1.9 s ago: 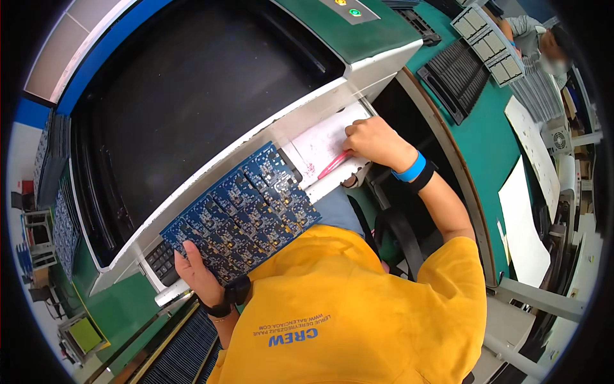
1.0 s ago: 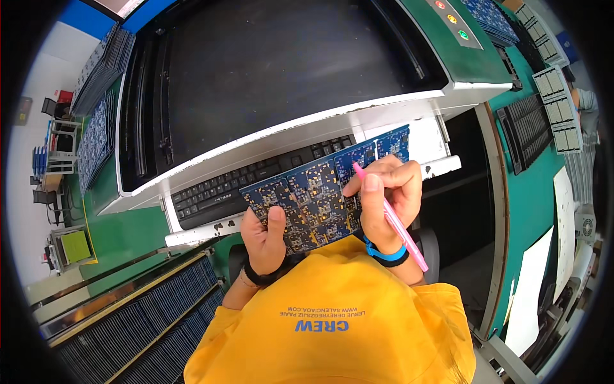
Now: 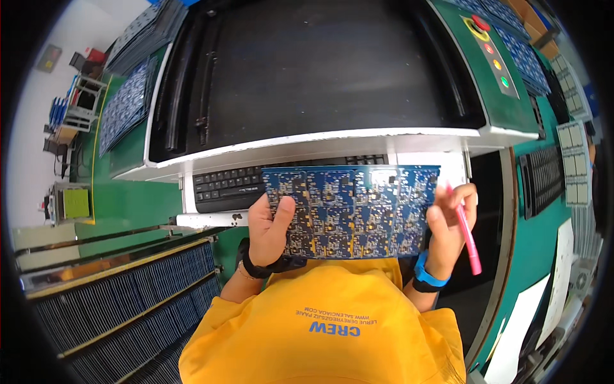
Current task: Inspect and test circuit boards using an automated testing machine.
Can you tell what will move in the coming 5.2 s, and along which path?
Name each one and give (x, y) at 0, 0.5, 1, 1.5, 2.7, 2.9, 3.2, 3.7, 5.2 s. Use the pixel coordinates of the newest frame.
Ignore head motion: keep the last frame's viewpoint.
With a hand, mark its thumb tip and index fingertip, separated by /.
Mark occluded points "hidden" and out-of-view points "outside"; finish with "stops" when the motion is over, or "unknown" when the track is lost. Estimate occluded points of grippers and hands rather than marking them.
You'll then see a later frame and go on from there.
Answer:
pink pen: (465, 231) (427, 226) (422, 178) (423, 191) stops
blue circuit board panel: (350, 211) (283, 159) (110, 109) (116, 102) stops
left hand: (287, 203)/(300, 192) (251, 206)/(253, 185) (90, 128)/(104, 128) (96, 149)/(121, 156) (186, 112)/(239, 118) (202, 100)/(245, 106) (250, 126)/(280, 166) (329, 135)/(342, 148) (409, 274)/(406, 266)
right hand: (434, 203)/(453, 205) (389, 197)/(409, 195) (434, 180)/(443, 158) (424, 194)/(425, 169) (274, 252)/(274, 214) (276, 261)/(277, 226) (281, 266)/(282, 233) (289, 251)/(295, 242) (295, 265)/(285, 237)

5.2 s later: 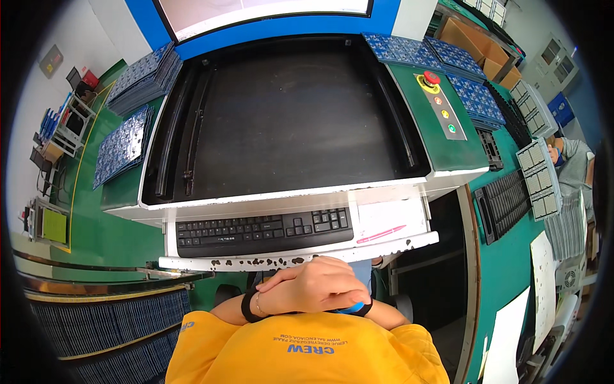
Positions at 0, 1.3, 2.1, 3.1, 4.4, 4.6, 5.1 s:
left hand: (363, 301)/(361, 295) (367, 278)/(366, 273) (369, 265)/(368, 261) (430, 213)/(428, 223) (415, 257)/(419, 254) (410, 277)/(418, 271) (202, 157)/(195, 125)
right hand: (268, 302)/(259, 278) (281, 297)/(272, 261) (341, 274)/(340, 236) (308, 256)/(286, 229) (340, 266)/(327, 235) (345, 279)/(328, 251) (499, 116)/(502, 110)

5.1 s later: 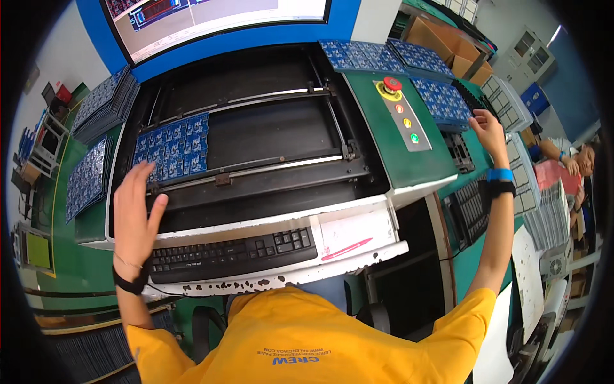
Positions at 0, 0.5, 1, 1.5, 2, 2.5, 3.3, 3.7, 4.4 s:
blue circuit board panel: (173, 150) (209, 142) (223, 138) (124, 138) (163, 266) (198, 270) (222, 271) (233, 267) (254, 261)
blue circuit board panel: (442, 101) (447, 104) (479, 73) (276, 105) (229, 138) (214, 141) (169, 153) (158, 162) (158, 162)
left hand: (159, 196)/(149, 164) (183, 181)/(181, 153) (184, 161)/(169, 166) (80, 187)/(84, 183) (124, 293)/(126, 285) (149, 281)/(156, 279) (161, 281)/(168, 274) (173, 277)/(182, 272) (196, 273)/(205, 272)
right hand: (470, 120)/(473, 112) (474, 109)/(478, 119) (521, 106)/(515, 81) (365, 97)/(348, 74) (274, 126)/(263, 115) (256, 128)/(253, 118) (202, 139)/(221, 105) (372, 149)/(389, 120) (416, 162)/(423, 148)

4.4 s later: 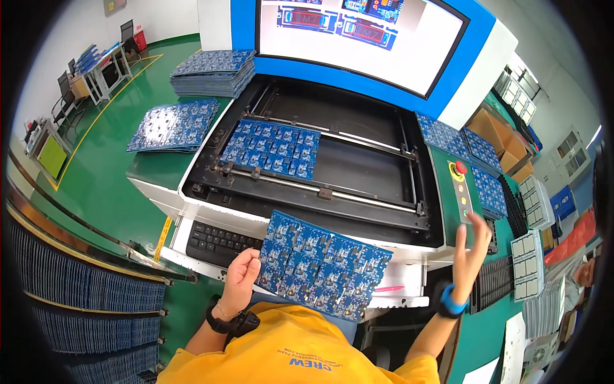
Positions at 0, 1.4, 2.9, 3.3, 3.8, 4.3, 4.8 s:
pink pen: (389, 289) (380, 288) (416, 301) (418, 299) (400, 291) (401, 295) (381, 288)
blue circuit board panel: (321, 266) (311, 285) (336, 287) (334, 280) (282, 227) (172, 126) (179, 125)
left hand: (259, 258)/(266, 260) (269, 261)/(275, 265) (294, 268)/(305, 265) (280, 261)/(302, 255) (249, 255)/(255, 253) (144, 131)/(155, 139) (203, 215)/(202, 247)
right hand: (467, 225)/(473, 216) (394, 284)/(394, 280) (410, 287)/(417, 291) (398, 288)/(412, 287) (385, 270)/(393, 271) (398, 283)/(408, 270) (390, 293)/(399, 274)

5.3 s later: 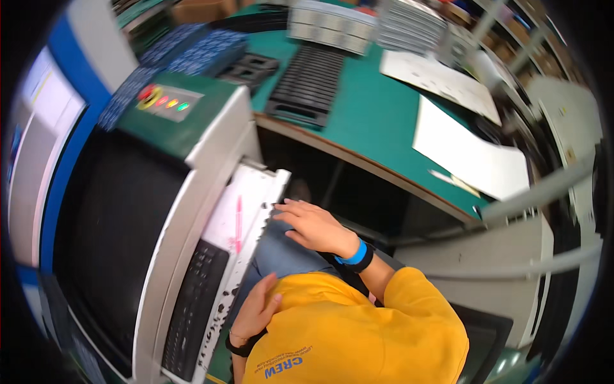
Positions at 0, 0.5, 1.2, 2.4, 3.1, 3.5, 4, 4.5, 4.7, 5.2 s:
blue circuit board panel: (206, 53) (206, 53) (206, 53) (175, 170) (217, 290) (213, 292) (218, 292) (218, 291) (224, 287) (219, 292)
left hand: (279, 298)/(277, 279) (256, 280)/(253, 266) (221, 299)/(221, 289) (185, 308)/(195, 286) (182, 308)/(202, 294) stops
right hand: (291, 229)/(280, 216) (331, 241)/(326, 228) (254, 47)/(256, 40) (261, 150)/(248, 102) (228, 263)/(217, 232) (219, 263)/(214, 234) (229, 258)/(222, 237) (228, 257)/(224, 239) unknown

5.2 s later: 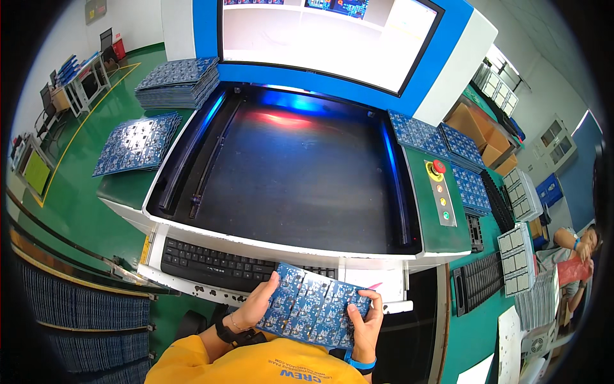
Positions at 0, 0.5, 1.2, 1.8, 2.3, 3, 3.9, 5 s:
blue circuit board panel: (313, 306) (313, 306) (314, 305) (315, 306) (315, 305) (313, 306) (319, 300) (369, 347)
left hand: (272, 272)/(294, 288) (272, 274)/(295, 283) (274, 271)/(298, 283) (276, 272)/(297, 284) (275, 273)/(297, 282) (273, 271)/(296, 284) (246, 257)/(254, 240) unknown

